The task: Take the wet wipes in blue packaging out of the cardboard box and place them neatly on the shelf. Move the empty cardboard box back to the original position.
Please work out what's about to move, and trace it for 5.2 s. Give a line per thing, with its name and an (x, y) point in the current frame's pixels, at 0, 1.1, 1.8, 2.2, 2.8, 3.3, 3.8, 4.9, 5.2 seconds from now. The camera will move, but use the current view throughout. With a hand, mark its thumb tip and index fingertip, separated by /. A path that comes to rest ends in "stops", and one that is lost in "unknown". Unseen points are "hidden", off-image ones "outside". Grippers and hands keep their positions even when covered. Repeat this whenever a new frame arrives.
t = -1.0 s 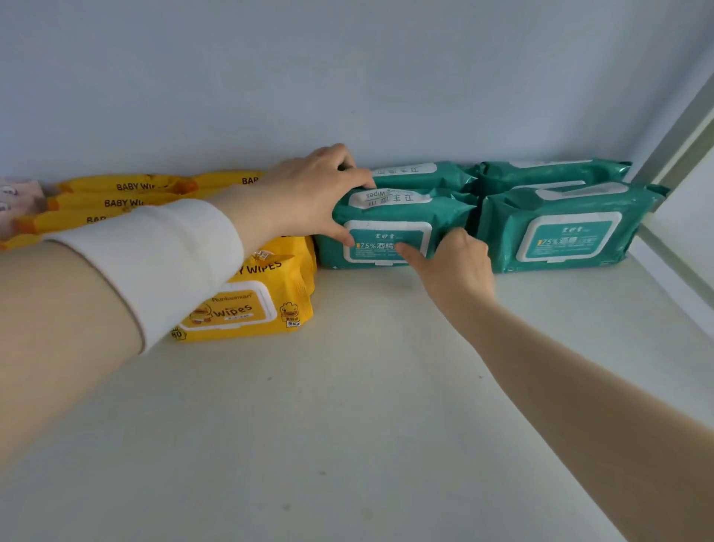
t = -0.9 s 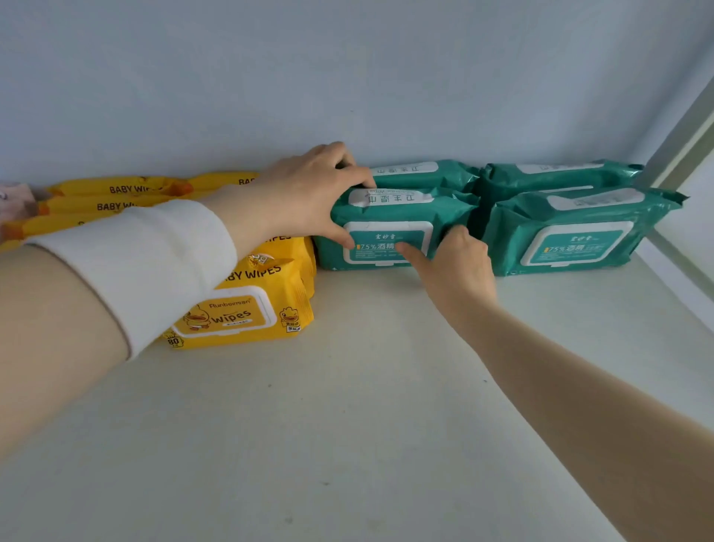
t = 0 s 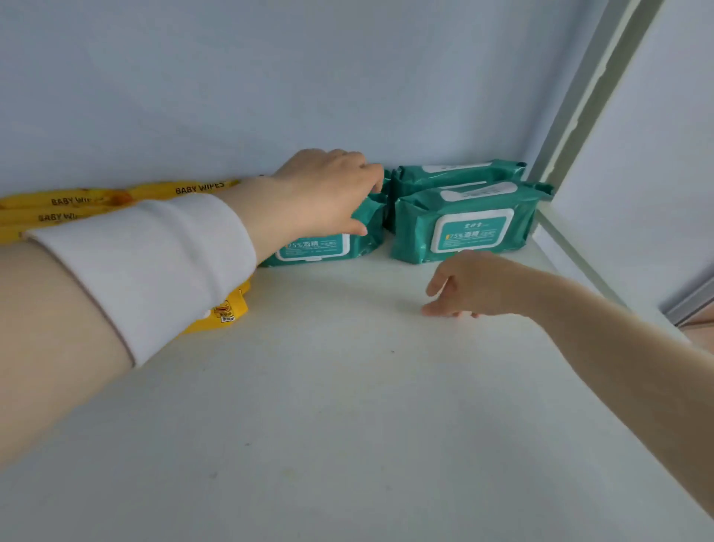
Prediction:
teal wet wipes pack: (469, 225) (457, 214) (454, 214) (457, 217) (457, 217) (457, 217) hidden hidden hidden
left hand: (373, 226)/(379, 179) (425, 237)/(423, 162) (440, 225)/(427, 165) (433, 267)/(433, 218) outside unknown
right hand: (418, 309)/(428, 297) (474, 230)/(503, 208) (473, 231)/(502, 212) (508, 288)/(519, 248) outside unknown

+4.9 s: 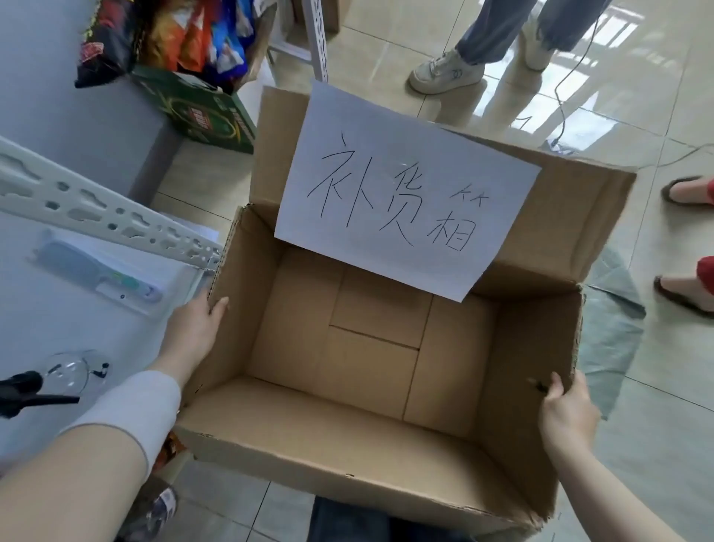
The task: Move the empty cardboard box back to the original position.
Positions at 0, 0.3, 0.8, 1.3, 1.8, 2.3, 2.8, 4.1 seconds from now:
cardboard box with paper label: (385, 341) (423, 409) outside outside outside hidden outside outside
left hand: (223, 298)/(213, 299) (209, 378)/(195, 390) outside unknown
right hand: (562, 376)/(565, 374) (647, 407)/(647, 400) outside outside unknown

